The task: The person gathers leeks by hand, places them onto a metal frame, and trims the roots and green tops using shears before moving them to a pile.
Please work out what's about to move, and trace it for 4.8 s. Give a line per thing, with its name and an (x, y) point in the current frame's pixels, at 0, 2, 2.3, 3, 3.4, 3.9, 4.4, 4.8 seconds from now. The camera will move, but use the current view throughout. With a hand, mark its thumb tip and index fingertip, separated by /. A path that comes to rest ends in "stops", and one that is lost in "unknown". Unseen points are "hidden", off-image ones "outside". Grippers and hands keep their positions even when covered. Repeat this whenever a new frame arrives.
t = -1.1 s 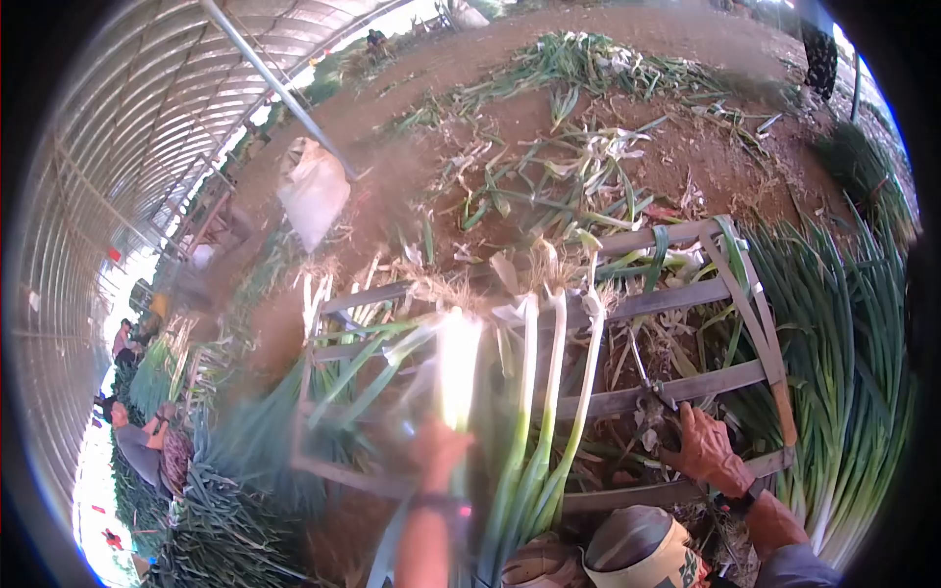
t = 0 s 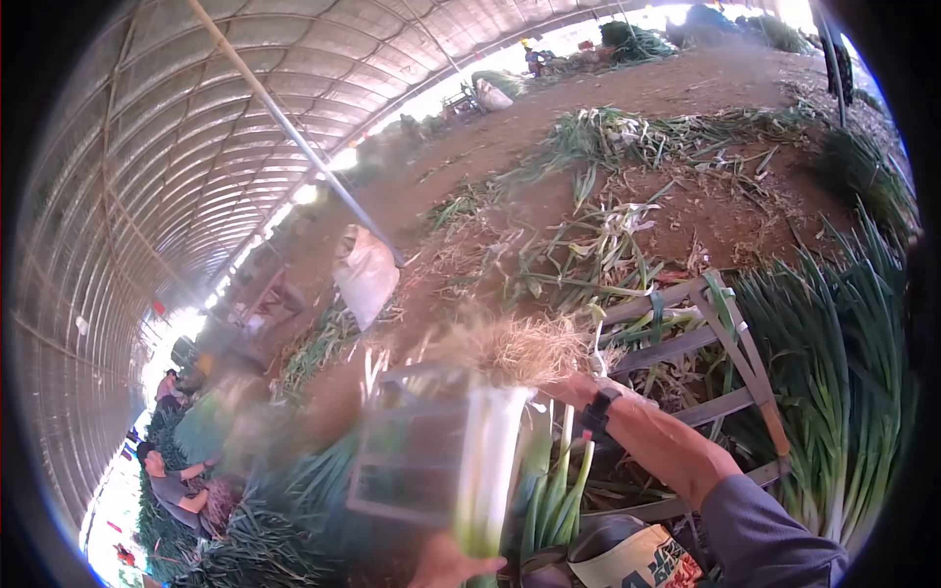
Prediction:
bunch of peeled leeks: (482, 514) (398, 536) (284, 536) (357, 432) (615, 502) hidden (853, 498) (832, 483)
left hand: (504, 556)/(494, 549) (427, 576)/(412, 553) (309, 560)/(293, 524) (362, 506)/(319, 467) (545, 514)/(566, 481) (827, 448)/(878, 409) (529, 490)/(523, 463) (513, 505)/(502, 492)
right hand: (537, 362)/(525, 358) (544, 250)/(539, 250) (509, 263)/(512, 244) (364, 492)/(292, 490) (616, 500)/(608, 465) unknown

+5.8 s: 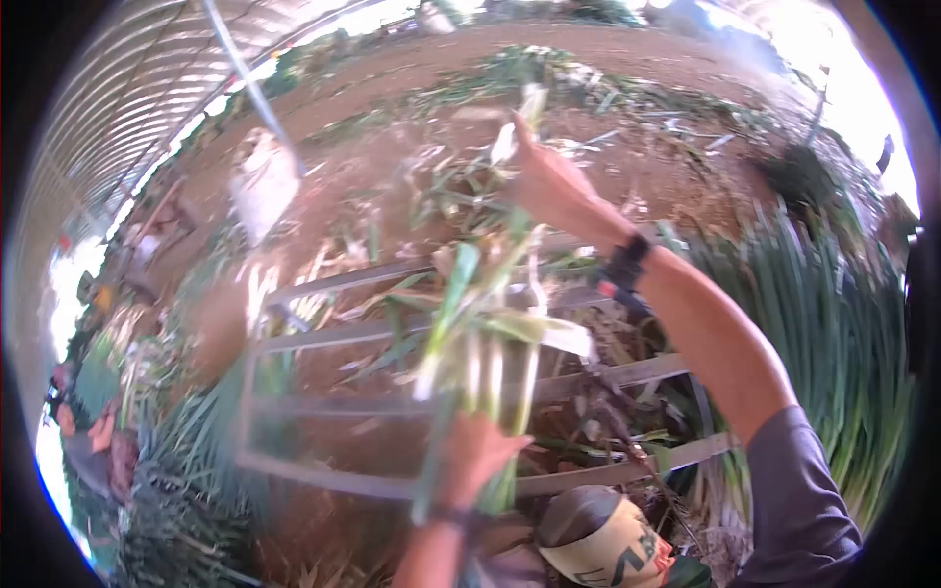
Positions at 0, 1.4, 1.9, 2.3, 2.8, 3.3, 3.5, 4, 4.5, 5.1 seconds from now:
bunch of three leeks: (482, 434) (405, 550) (404, 553) (404, 554) (403, 556) (469, 562) (477, 551) (447, 576) (404, 585) (134, 533)
handful of long leek peelings: hidden (534, 251) (533, 257) (533, 264) (532, 274) (532, 274) (532, 274) (529, 256) (512, 286) (512, 286)
left hand: (527, 438)/(485, 429) outside unknown
right hand: (524, 184)/(520, 126) (527, 206)/(529, 210) unknown

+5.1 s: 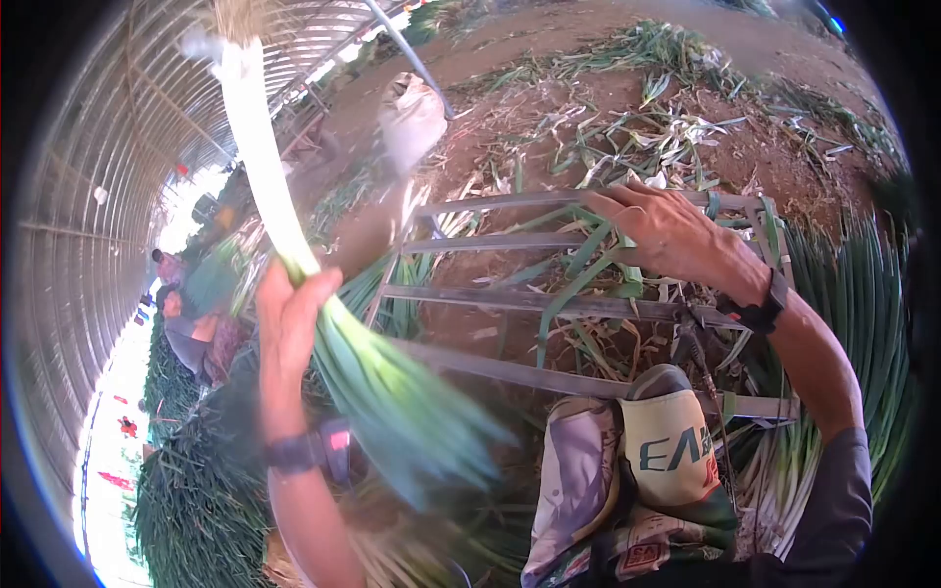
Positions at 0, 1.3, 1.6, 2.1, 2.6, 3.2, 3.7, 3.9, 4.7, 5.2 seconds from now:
bunch of three leeks: (309, 279) hidden (835, 434) hidden hidden hidden hidden hidden hidden hidden
large bundle of unpeeled leeks: (385, 279) (385, 279) (385, 279) (385, 279) (385, 279) (385, 279) (385, 279) (385, 279) (385, 279) (412, 280)
left hand: (335, 277)/(320, 257) (584, 335)/(582, 304) (572, 420)/(565, 391) (532, 409)/(527, 392) (524, 417)/(518, 405) (348, 353)/(353, 368) (303, 304)/(303, 310) (301, 274)/(302, 284) (356, 253)/(356, 259) (378, 261)/(380, 267)

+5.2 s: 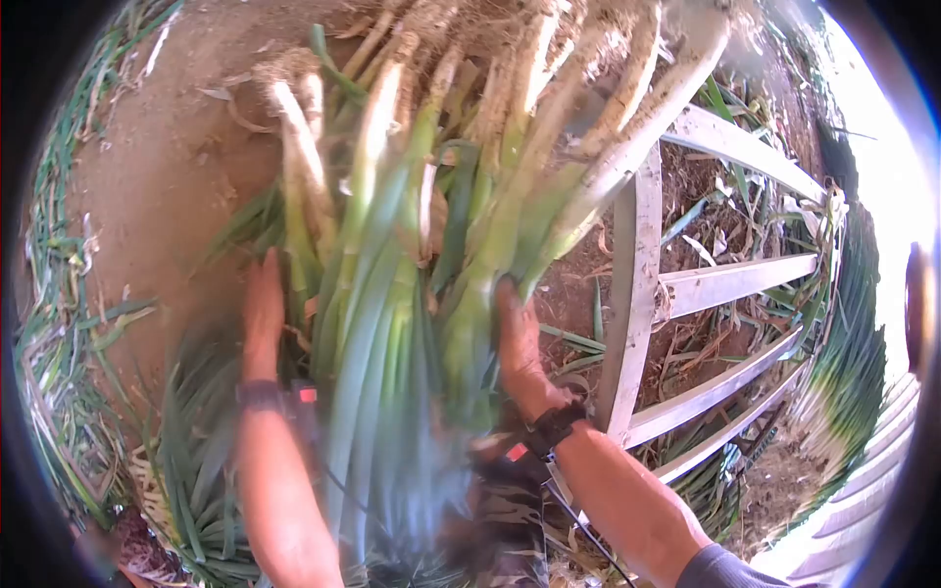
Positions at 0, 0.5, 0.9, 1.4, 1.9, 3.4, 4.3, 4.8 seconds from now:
large bundle of unpeeled leeks: (412, 257) (407, 290) (406, 338) (519, 522) (783, 389) (740, 330) stops
small bunch of unpeeled leeks: hidden hidden hidden hidden (768, 452) (467, 237) (445, 247) hidden
left hand: (265, 250)/(259, 251) (304, 287)/(329, 282) (294, 400)/(319, 373) outside (798, 476)/(793, 450) (482, 224)/(397, 221) (445, 269)/(406, 230) unknown
right hand: (501, 287)/(505, 269) (459, 317)/(445, 320) (471, 413)/(447, 416) outside (823, 459)/(810, 451) (687, 283)/(694, 265) (689, 292)/(690, 246) (728, 282)/(714, 298)

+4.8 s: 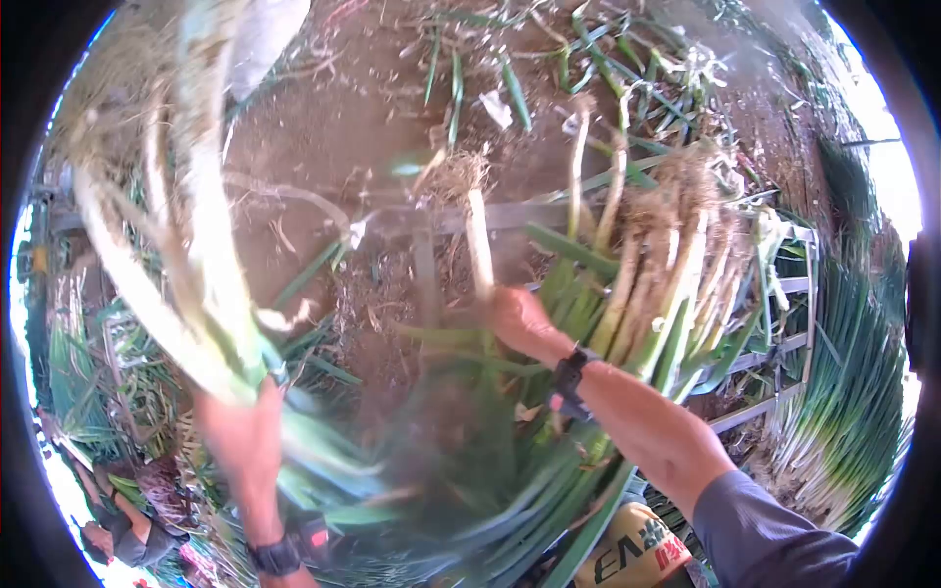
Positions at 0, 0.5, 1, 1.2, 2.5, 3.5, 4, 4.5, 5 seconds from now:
small bunch of unpeeled leeks: (235, 367) (434, 430) (504, 396) (574, 413) (524, 358) (504, 388) stops
left hand: (255, 380)/(216, 353) (473, 515)/(424, 449) (551, 440)/(531, 422) (647, 452)/(627, 440) (596, 364)/(593, 332) unknown
right hand: (477, 308)/(486, 320) (594, 360)/(598, 364) (585, 394)/(588, 370) (630, 394)/(630, 380) (716, 414)/(715, 375) (724, 410)/(719, 377) (718, 408)/(710, 380) (721, 404)/(712, 389) (757, 407)/(755, 380)

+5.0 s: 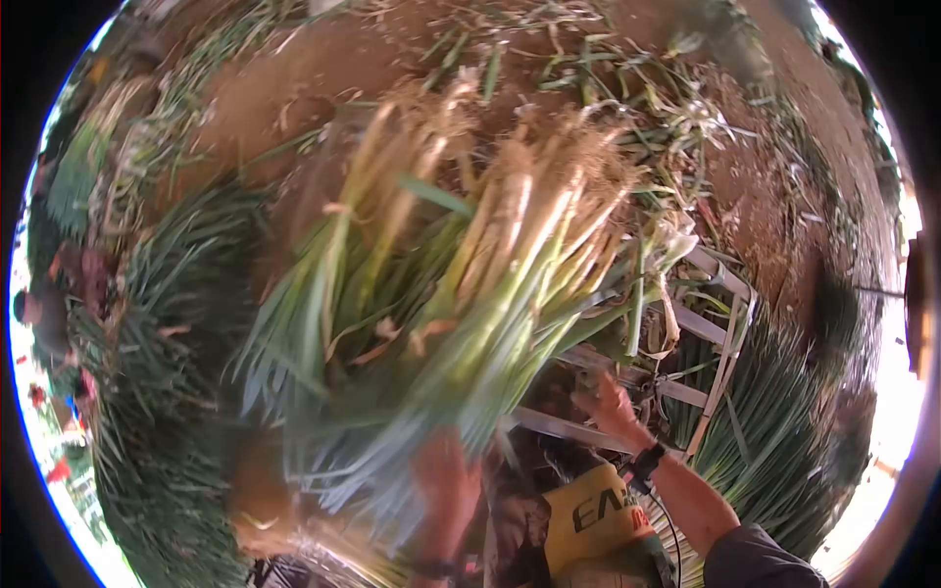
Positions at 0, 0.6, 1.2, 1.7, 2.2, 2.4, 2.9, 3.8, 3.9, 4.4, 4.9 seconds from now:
pair of thick leeks: hidden hidden (534, 296) (587, 365) (579, 352) (589, 361) (594, 375) (597, 355) (604, 359) (604, 358) (596, 360)
corded metal trimming tool: (656, 395) (656, 395) (656, 395) (656, 395) (656, 395) (656, 395) (662, 428) (655, 383) (657, 367) (660, 420) (646, 440)
left hand: (475, 462)/(449, 428) (514, 350)/(501, 304) (533, 334)/(522, 277) (592, 382)/(595, 342) (571, 364)/(562, 345) (576, 380)/(581, 365) (605, 389)/(601, 366) (613, 377)/(612, 347) (624, 378)/(621, 344) (620, 375)/(621, 350) (610, 379)/(604, 349)
right hand: (574, 397)/(585, 368) (564, 355)/(562, 340) (594, 383)/(604, 371) (647, 424)/(676, 400) (642, 417)/(677, 390) (639, 426)/(673, 404) (644, 465)/(670, 437) (644, 414)/(660, 396) (649, 398)/(664, 383) (652, 453)/(662, 422) (641, 473)/(653, 441)

